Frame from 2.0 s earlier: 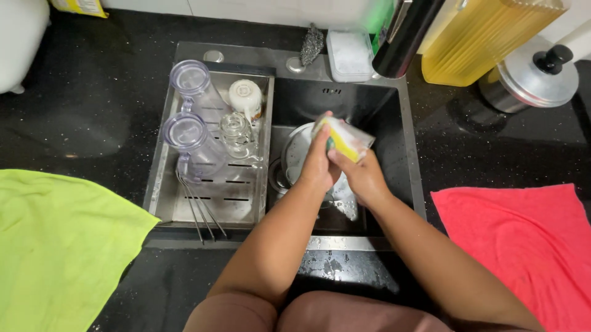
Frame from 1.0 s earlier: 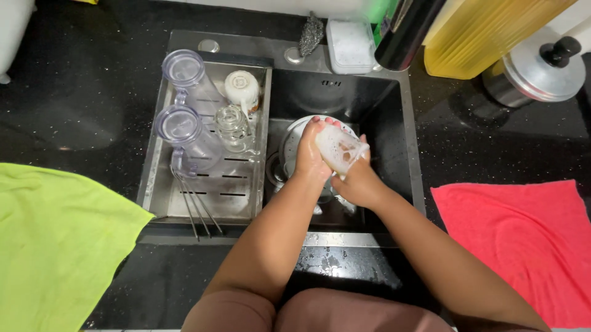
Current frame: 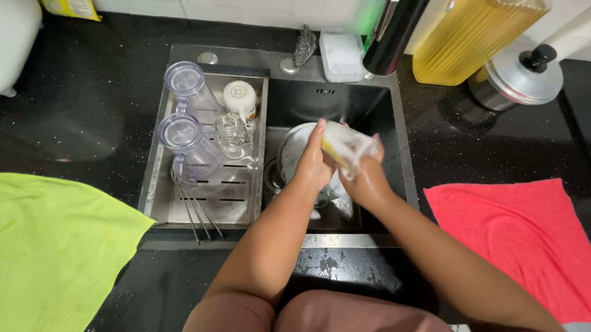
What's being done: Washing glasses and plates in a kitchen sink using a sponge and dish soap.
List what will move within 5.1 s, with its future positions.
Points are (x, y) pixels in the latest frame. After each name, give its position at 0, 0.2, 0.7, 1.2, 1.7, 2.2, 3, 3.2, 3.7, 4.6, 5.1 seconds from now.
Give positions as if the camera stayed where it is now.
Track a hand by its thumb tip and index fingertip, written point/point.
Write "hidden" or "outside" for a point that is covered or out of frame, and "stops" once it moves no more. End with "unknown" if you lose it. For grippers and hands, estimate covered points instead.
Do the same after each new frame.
small clear drinking glass: (349, 146) (340, 155) (333, 152) (329, 148) (325, 151) (330, 155) stops
yellow and green sponge: (332, 151) (332, 159) (330, 179) (347, 165) (329, 149) (346, 147) (355, 144) (349, 146) (351, 144) (342, 166) (346, 160)
left hand: (322, 123)/(332, 121) (328, 130)/(332, 130) (316, 128)/(313, 127) (311, 126)/(305, 121) (312, 127)/(320, 130) (318, 130)/(320, 132) (321, 130)/(320, 125) (320, 129)/(319, 130) (321, 130)/(320, 127) (320, 127)/(311, 115) (321, 129)/(317, 121)
right hand: (342, 167)/(330, 149) (339, 175)/(318, 153) (336, 186)/(319, 156) (350, 191)/(335, 153) (337, 169)/(321, 149) (346, 149)/(342, 141) (352, 152)/(344, 142) (350, 151)/(343, 136) (351, 152)/(346, 138) (339, 151)/(332, 150) (343, 152)/(340, 145)

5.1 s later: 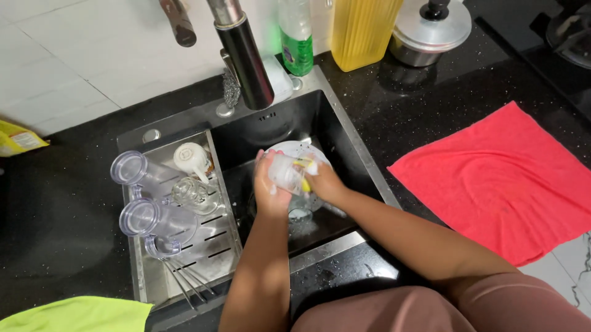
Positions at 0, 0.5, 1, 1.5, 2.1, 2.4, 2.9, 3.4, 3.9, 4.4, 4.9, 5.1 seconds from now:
small clear drinking glass: (286, 172) (282, 177) (282, 175) (291, 172) (294, 152) (278, 152) (279, 157) (280, 155) (285, 147) (290, 148) (286, 168) (280, 173)
yellow and green sponge: (304, 174) (297, 166) (295, 167) (313, 184) (311, 166) (295, 146) (278, 154) (278, 171) (299, 152) (308, 150) (302, 153) (279, 157)
left hand: (267, 158)/(263, 152) (265, 161)/(261, 154) (264, 161)/(259, 155) (260, 159)/(266, 142) (269, 158)/(288, 151) (262, 161)/(275, 152) (272, 163)/(280, 155) (272, 165)/(280, 159) (270, 165)/(280, 157) (271, 164)/(281, 158) (262, 163)/(270, 172) (255, 164)/(265, 179)
right hand: (297, 169)/(293, 164) (294, 170)/(294, 157) (298, 169)/(292, 158) (303, 175)/(297, 172) (303, 165)/(304, 146) (292, 158)/(294, 128) (269, 154)/(260, 148) (270, 153)/(267, 152) (305, 132)/(287, 137) (305, 128)/(287, 134) (297, 132)/(292, 149) (281, 149)/(276, 157)

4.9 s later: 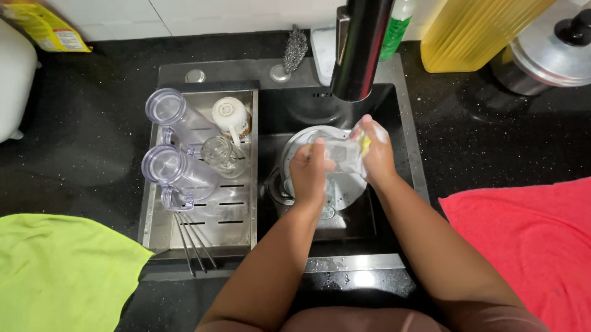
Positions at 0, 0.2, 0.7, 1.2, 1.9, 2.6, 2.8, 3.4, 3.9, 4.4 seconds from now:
small clear drinking glass: (343, 155) (334, 157) (332, 155) (340, 157) (329, 150) (344, 125) (340, 126) (341, 158) (347, 169) (352, 177)
yellow and green sponge: (364, 143) (343, 143) (329, 140) (343, 146) (343, 139) (345, 129) (353, 127) (363, 135) (359, 151) (358, 146)
left hand: (318, 141)/(324, 154) (310, 140)/(316, 159) (323, 138)/(329, 151) (334, 144)/(336, 159) (305, 149)/(322, 139) (323, 147)/(334, 137) (321, 143)/(339, 134) (330, 141)/(350, 143) (351, 167)/(363, 157) (365, 178)/(345, 146)
right hand: (367, 118)/(354, 135) (350, 136)/(338, 140) (333, 151)/(332, 126) (346, 135)/(331, 126) (355, 143)/(351, 110) (320, 156)/(311, 146) (339, 139)/(348, 112) (352, 135)/(348, 119) (355, 135)/(353, 140) (340, 147)/(349, 147)

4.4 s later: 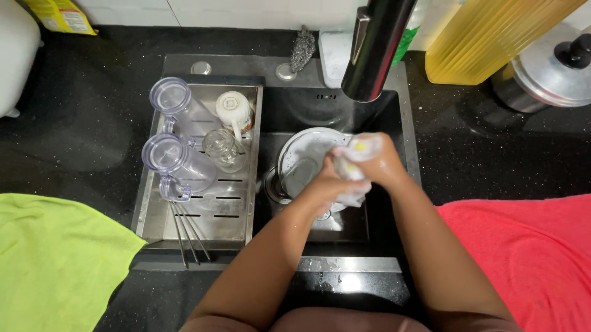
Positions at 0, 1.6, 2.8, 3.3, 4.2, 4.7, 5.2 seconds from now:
small clear drinking glass: (350, 180) (344, 157) (338, 147) (337, 147) (330, 145) (325, 156) (325, 165)
yellow and green sponge: (359, 149) (359, 40) (351, 63) stops
left hand: (364, 182)/(346, 149) (354, 159)/(340, 133) (359, 163)/(333, 126) (358, 162)/(331, 126) (351, 156)/(322, 129) (356, 164)/(344, 141) (339, 160)/(320, 138)
right hand: (341, 149)/(350, 150) (349, 33)/(348, 27) outside outside (308, 50)/(313, 47) (323, 155)/(332, 153) (321, 140)/(330, 143)

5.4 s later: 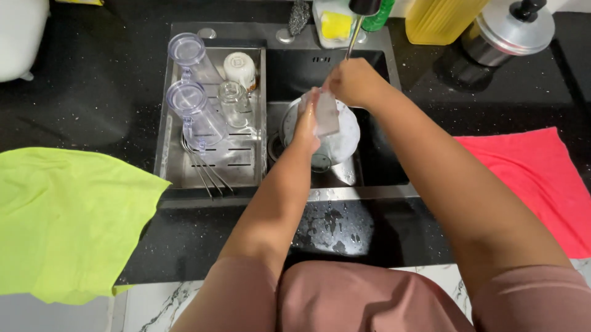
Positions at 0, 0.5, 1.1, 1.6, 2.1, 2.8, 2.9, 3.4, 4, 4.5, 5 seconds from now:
small clear drinking glass: (322, 113) (328, 113) (328, 109) (325, 106) (324, 109) (326, 108) (326, 109) (327, 104) (329, 111) (338, 122) (339, 109)
left hand: (316, 90)/(323, 94) (300, 96)/(333, 99) (301, 89)/(329, 90) (305, 93)/(320, 98) (302, 100)/(312, 100) (309, 102)/(318, 104) (309, 104)/(319, 104) (311, 109)/(324, 107) (314, 97)/(342, 98) (315, 100)/(333, 103) (321, 96)/(332, 100)
right hand: (331, 88)/(329, 93) (333, 102)/(328, 105) (326, 94)/(325, 87) (346, 120)/(334, 112) (344, 105)/(323, 99) (338, 112)/(326, 110) (341, 99)/(326, 99) (321, 107)/(325, 108) (323, 103)/(326, 86) (322, 104)/(336, 101) (344, 133)/(332, 122)

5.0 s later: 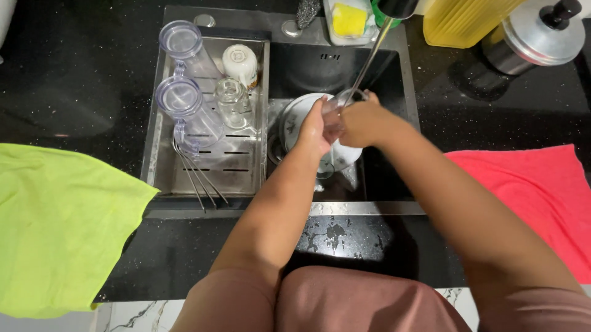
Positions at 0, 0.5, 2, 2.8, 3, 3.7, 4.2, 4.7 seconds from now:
left hand: (322, 98)/(332, 103) (323, 100)/(330, 106) (316, 98)/(324, 101) (322, 102)/(327, 104) (320, 100)/(327, 99) (325, 102)/(339, 108) (329, 90)/(341, 90) (318, 99)/(330, 103)
right hand: (343, 140)/(331, 128) (336, 147)/(327, 132) (331, 135)/(331, 131) (329, 139)/(321, 117) (329, 127)/(323, 119) (327, 116)/(331, 115) (343, 86)/(345, 85) (325, 136)/(346, 89)

